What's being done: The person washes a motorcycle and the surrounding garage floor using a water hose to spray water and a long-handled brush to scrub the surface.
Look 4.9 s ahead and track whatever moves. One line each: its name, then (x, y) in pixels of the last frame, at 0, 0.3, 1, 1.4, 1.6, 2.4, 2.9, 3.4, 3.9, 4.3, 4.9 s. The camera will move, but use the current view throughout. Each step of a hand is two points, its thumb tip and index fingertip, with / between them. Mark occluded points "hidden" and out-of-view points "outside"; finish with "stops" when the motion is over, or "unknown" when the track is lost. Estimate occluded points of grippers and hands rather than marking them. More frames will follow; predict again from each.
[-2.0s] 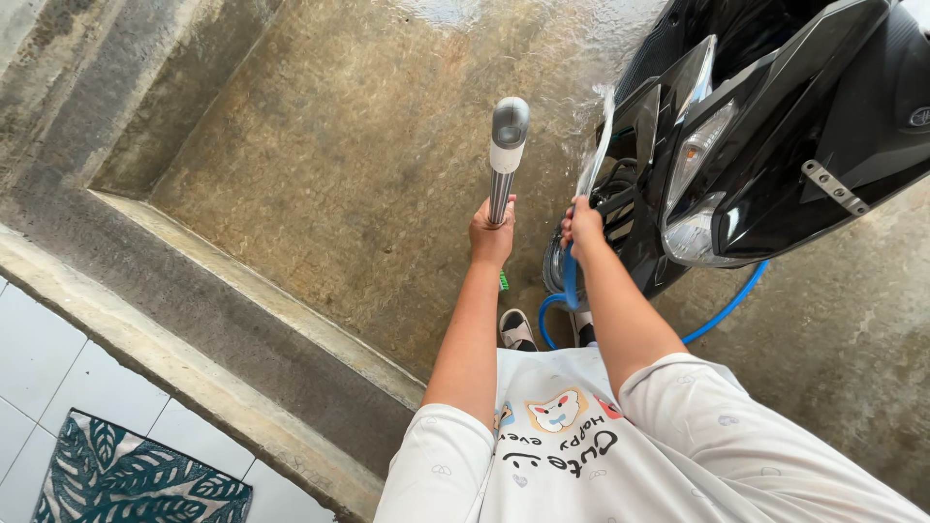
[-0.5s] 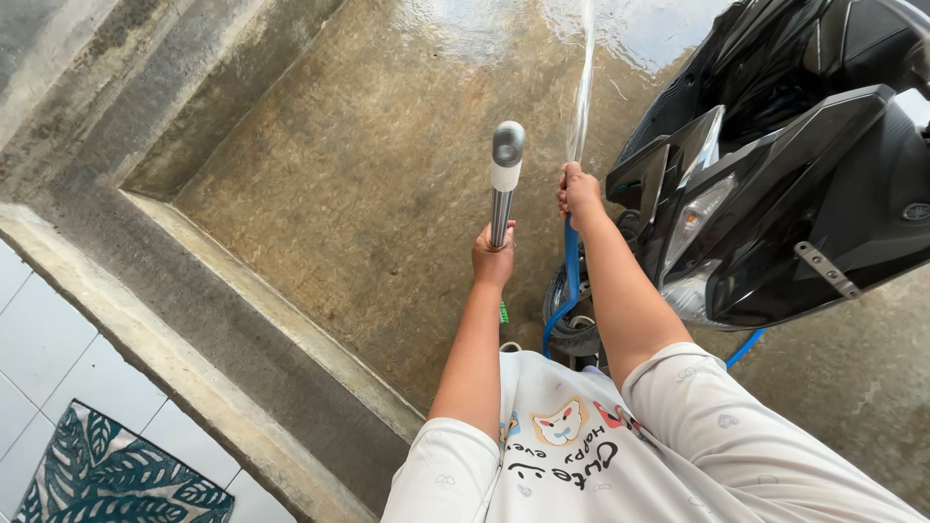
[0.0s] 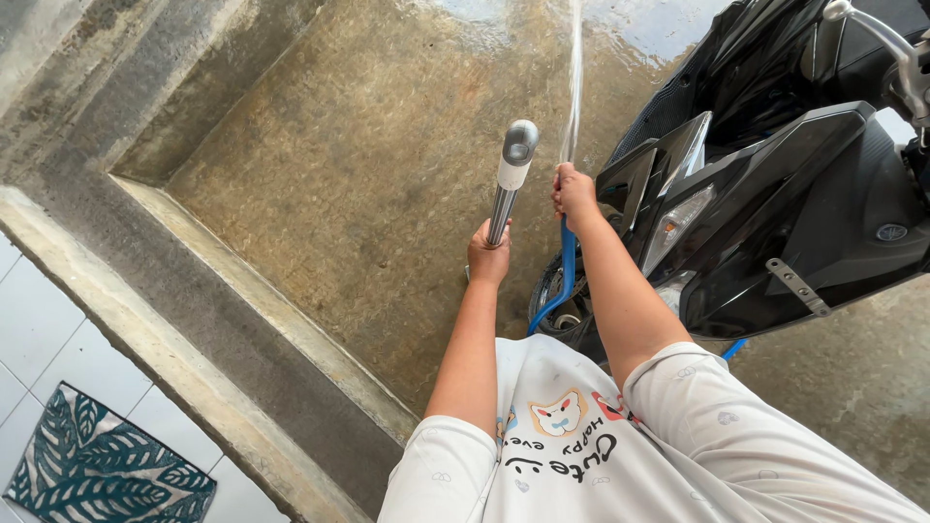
long-handled green scrub brush: (494, 240) (502, 241) (518, 242) (519, 241) (522, 241) (523, 239) (512, 260) (497, 315) (544, 351) (596, 395) (614, 477)
blue water hose: (568, 273) (575, 270) (573, 272) (581, 269) (587, 268) (599, 274) (568, 316) (537, 373) (543, 397) (568, 420) (697, 492)
left hand: (505, 230)/(508, 224) (512, 229)/(514, 226) (529, 234)/(527, 224) (530, 234)/(529, 225) (532, 233)/(531, 224) (533, 233)/(531, 226) (526, 250)/(526, 246) (515, 304)/(518, 293) (568, 345)/(569, 338) (620, 385)/(617, 379) (639, 460)/(632, 450)
right hand: (559, 167)/(556, 185) (573, 166)/(570, 183) (566, 166)/(558, 184) (586, 167)/(581, 182) (597, 165)/(591, 181) (606, 174)/(602, 190) (555, 232)/(552, 250) (527, 292)/(522, 314) (580, 342)/(574, 359) (624, 388)/(618, 407) (641, 447)/(638, 461)

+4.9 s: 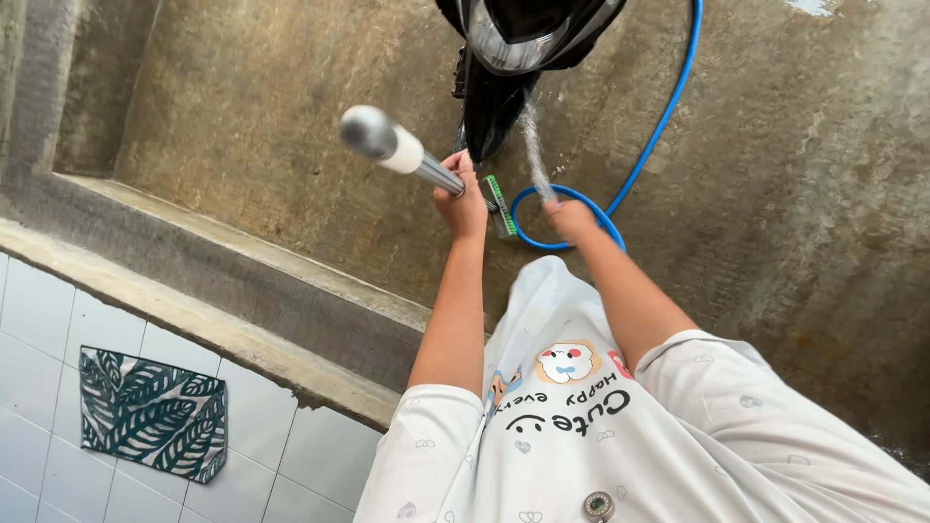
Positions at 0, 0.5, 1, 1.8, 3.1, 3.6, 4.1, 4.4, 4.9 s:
long-handled green scrub brush: (455, 186) (474, 195) (471, 190) (533, 193) (522, 181) (532, 166) (561, 162) (589, 166) (680, 191)
blue water hose: (607, 225) (566, 252) (543, 252) (648, 205) (632, 165) (634, 154) (673, 175) (679, 241) (713, 334)
left hand: (464, 157)/(465, 157) (483, 165)/(488, 168) (480, 162)/(483, 166) (544, 161)/(546, 169) (531, 151)/(535, 151) (548, 138)/(549, 139) (582, 131)/(582, 138) (618, 140)/(614, 147) (723, 174)/(713, 183)
right hand: (545, 204)/(550, 222) (557, 163)/(557, 186) (551, 173)/(554, 191) (652, 112)/(648, 138) (615, 11)/(612, 49) outside/(628, 38) (706, 45)/(692, 75) (751, 144)/(731, 167) (863, 294)/(835, 306)

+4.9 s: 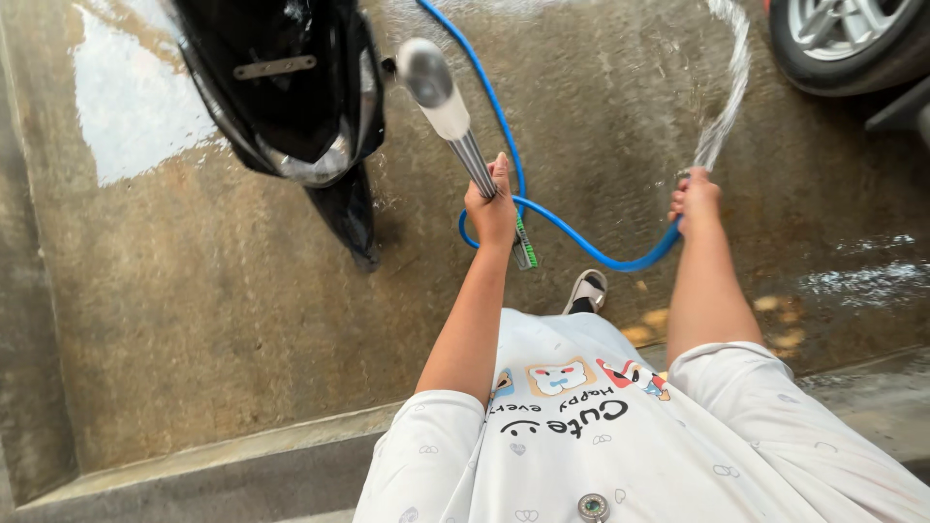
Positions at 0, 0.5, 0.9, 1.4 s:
long-handled green scrub brush: (487, 190) (633, 115) (781, 66) (874, 116)
blue water hose: (625, 266) (740, 287) (769, 271) (796, 242)
left hand: (502, 161)/(506, 169) (665, 82)/(658, 95) (842, 34)/(827, 42) outside/(920, 113)
right hand: (694, 166)/(684, 187) (864, 201)/(850, 218) (859, 204)/(846, 221) (851, 203)/(839, 223)

